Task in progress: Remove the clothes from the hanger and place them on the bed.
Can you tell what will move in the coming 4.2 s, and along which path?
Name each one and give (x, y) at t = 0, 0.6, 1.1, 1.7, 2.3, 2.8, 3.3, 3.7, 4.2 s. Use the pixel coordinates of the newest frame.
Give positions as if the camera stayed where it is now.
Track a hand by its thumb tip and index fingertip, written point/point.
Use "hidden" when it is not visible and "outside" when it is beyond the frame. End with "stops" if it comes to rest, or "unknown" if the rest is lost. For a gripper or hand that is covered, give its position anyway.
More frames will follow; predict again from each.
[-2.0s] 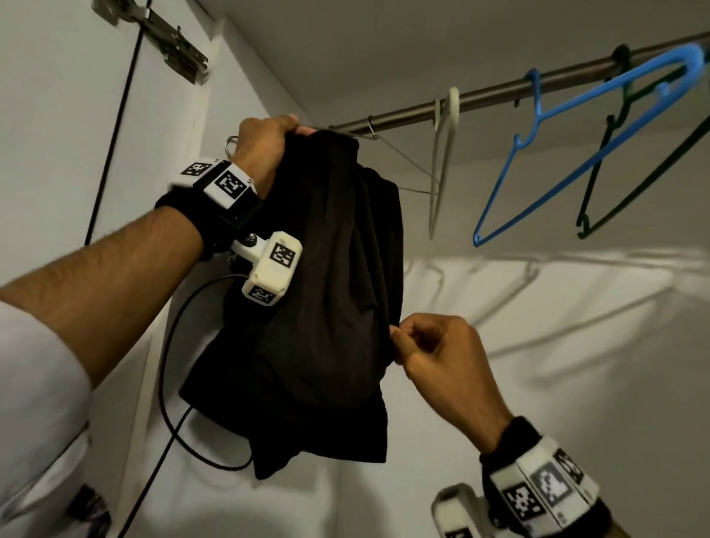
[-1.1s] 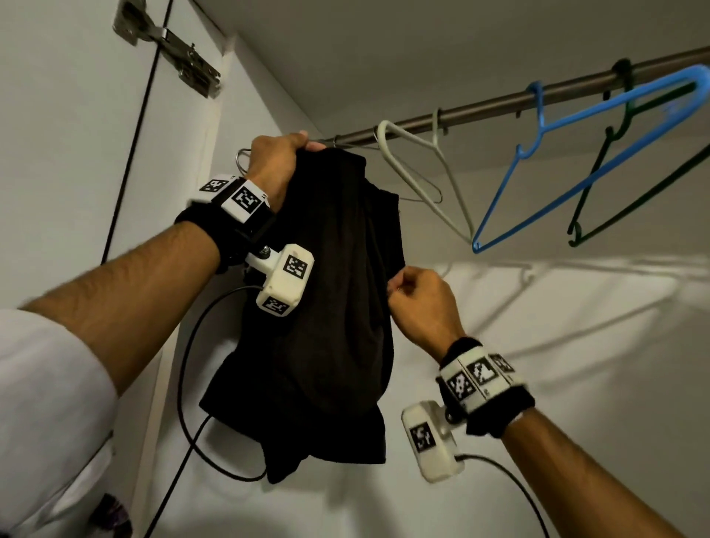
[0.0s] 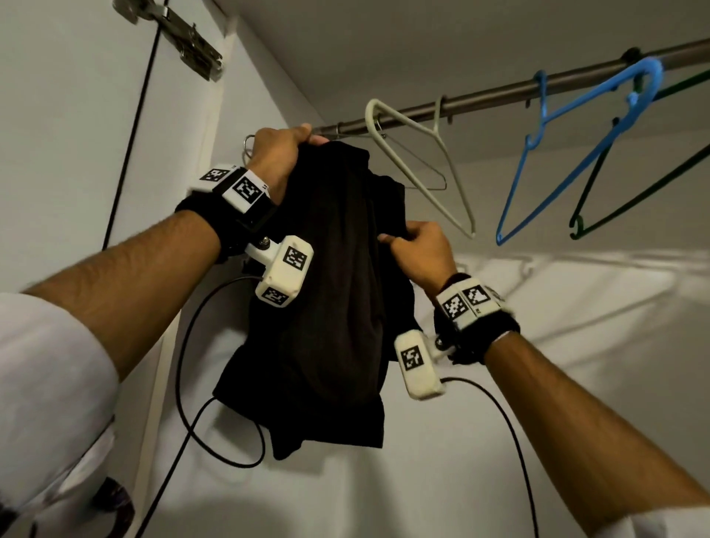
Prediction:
black trousers: (327, 300) (331, 304) (335, 309) (349, 329) (350, 338) (350, 336) (335, 332) (337, 334) (343, 337)
left hand: (308, 131)/(327, 146) (305, 135)/(322, 147) (311, 136)/(325, 153) (318, 159)/(327, 165) (315, 170)/(323, 167) (330, 151)/(334, 152) (330, 142)/(319, 151) (324, 145)/(331, 154) (322, 143)/(331, 153)
right hand: (382, 235)/(383, 237) (411, 336)/(443, 371) (342, 174)/(374, 199) (373, 232)/(390, 258) (388, 273)/(404, 304) (429, 235)/(417, 252) (392, 211)/(393, 237) (418, 256)/(413, 282) (425, 309)/(425, 340)

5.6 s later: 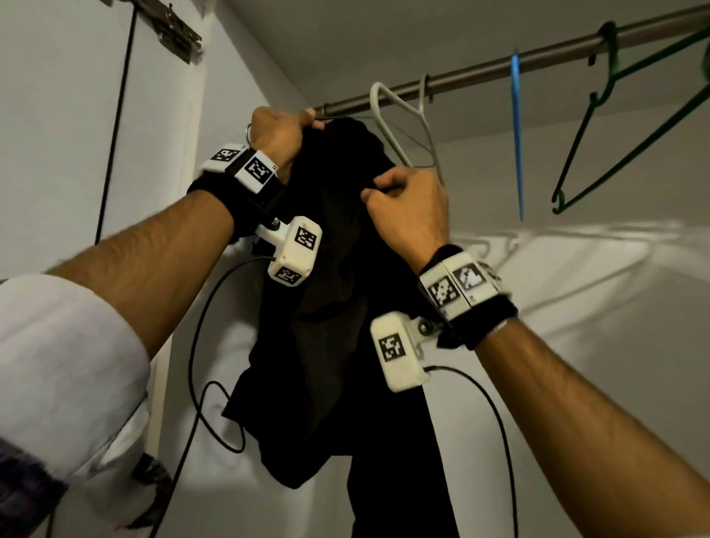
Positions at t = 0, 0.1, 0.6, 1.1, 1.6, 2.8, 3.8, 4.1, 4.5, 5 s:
black trousers: (346, 316) (341, 319) (343, 304) (350, 306) (345, 314) (350, 337) (381, 377) (375, 415) (392, 426) (401, 413)
left hand: (315, 112)/(321, 128) (311, 112)/(319, 127) (320, 121)/(327, 135) (319, 128)/(325, 145) (323, 124)/(326, 137) (329, 129)/(333, 141) (318, 127)/(329, 139) (319, 128)/(332, 139) (312, 128)/(318, 135) (274, 142)/(269, 153)
right hand: (367, 191)/(370, 190) (378, 215)/(378, 216) (397, 266)/(396, 274) (412, 264)/(427, 227) (347, 170)/(356, 161) (366, 182)/(386, 206) (407, 260)/(426, 283) (403, 302)/(424, 327) (423, 292)/(446, 326) (410, 267)/(413, 297)

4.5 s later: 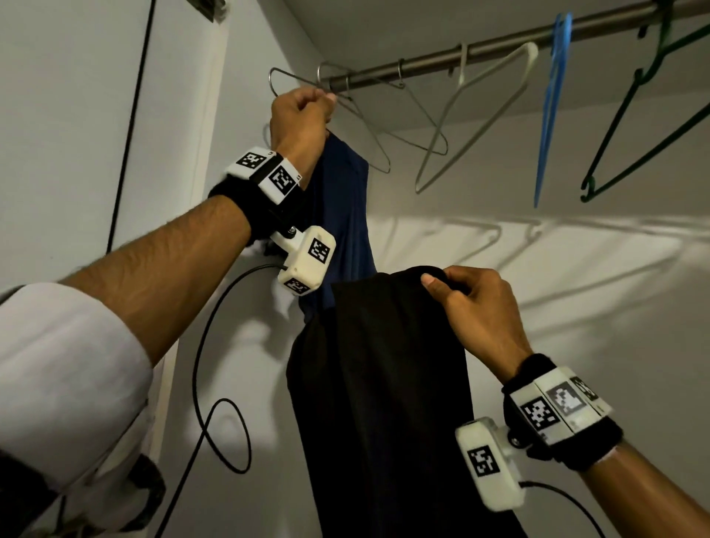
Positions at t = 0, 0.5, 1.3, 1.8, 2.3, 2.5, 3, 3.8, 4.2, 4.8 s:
black trousers: (388, 399) (398, 389) (359, 342) (367, 341) (363, 340) (363, 345) (365, 376) (357, 350) (341, 347) (356, 373)
navy blue garment: (342, 222) (342, 222) (291, 203) (313, 229) (319, 234) (321, 240) (305, 275) (298, 296) (284, 295) (302, 282)
thin wire hanger: (344, 122) (344, 122) (329, 118) (335, 121) stops
left hand: (331, 98)/(336, 106) (292, 112)/(287, 123) (284, 87)/(312, 108) (281, 72)/(319, 99) (287, 72)/(326, 101) (289, 69)/(327, 100) (282, 69)/(321, 100) (283, 72)/(318, 102) stops
right hand: (429, 273)/(449, 308) (420, 248)/(421, 278) (324, 141)/(342, 166) (346, 168)/(357, 181) (347, 166)/(353, 180) (352, 180)/(352, 188) (338, 234)/(339, 245) (344, 159)/(348, 186) (348, 172)/(346, 183) (351, 194)/(362, 217)

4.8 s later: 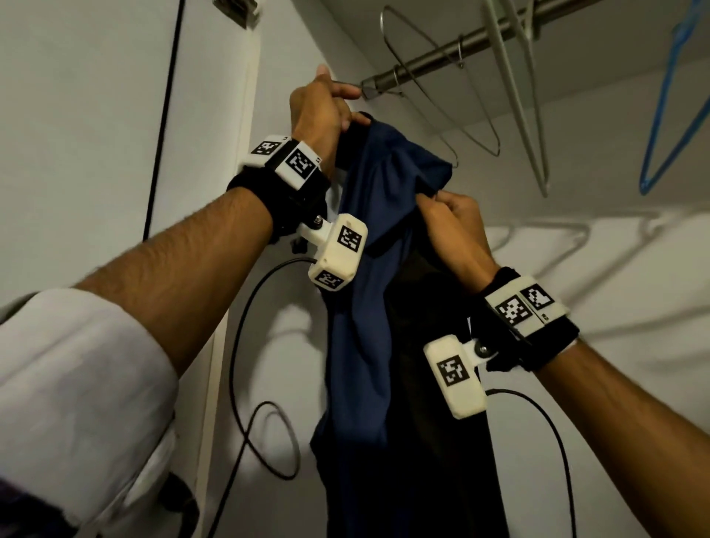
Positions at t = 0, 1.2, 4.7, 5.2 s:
black trousers: (438, 427) (459, 434) hidden hidden
navy blue garment: (366, 316) (385, 380) hidden hidden
left hand: (321, 72)/(361, 98) (331, 90)/(347, 106) unknown
right hand: (413, 199)/(431, 225) (423, 277)/(449, 297) unknown

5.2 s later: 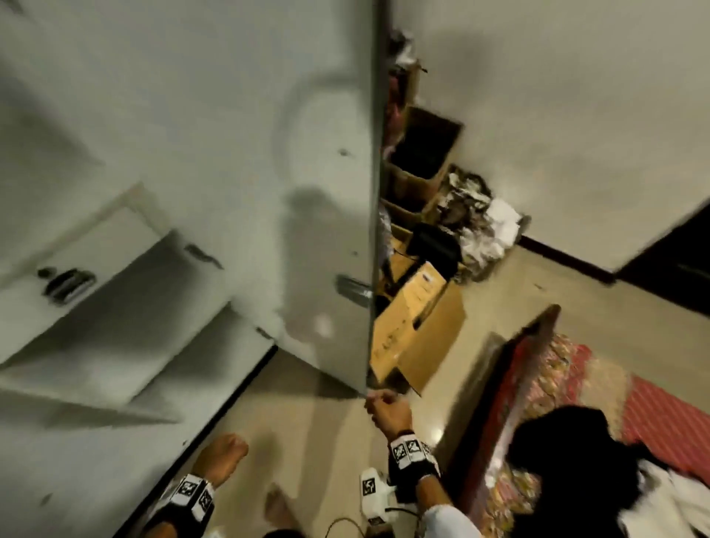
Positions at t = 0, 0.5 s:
left hand: (246, 446)/(239, 462) (60, 438)/(67, 438)
right hand: (367, 400)/(366, 409) (86, 282)/(75, 280)

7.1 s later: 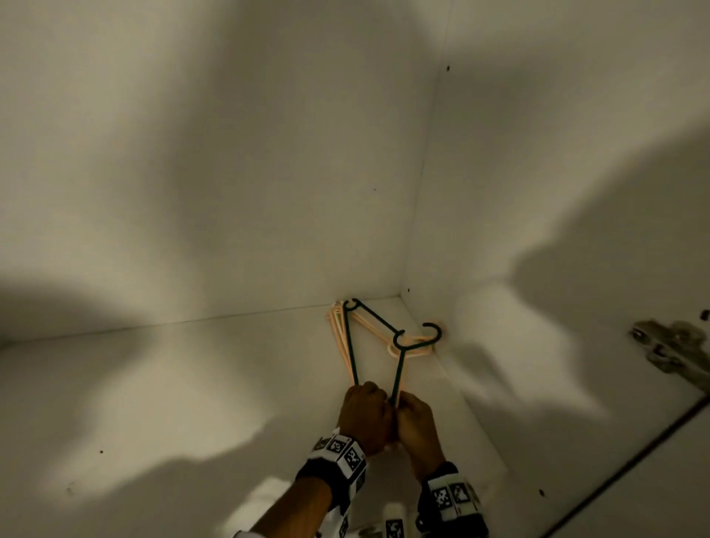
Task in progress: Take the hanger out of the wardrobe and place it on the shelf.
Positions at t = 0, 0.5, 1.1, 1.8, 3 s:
dark green plastic hanger: (377, 355) (367, 365) hidden hidden (353, 366)
left hand: (392, 407)/(392, 432) (348, 372)/(358, 361) unknown

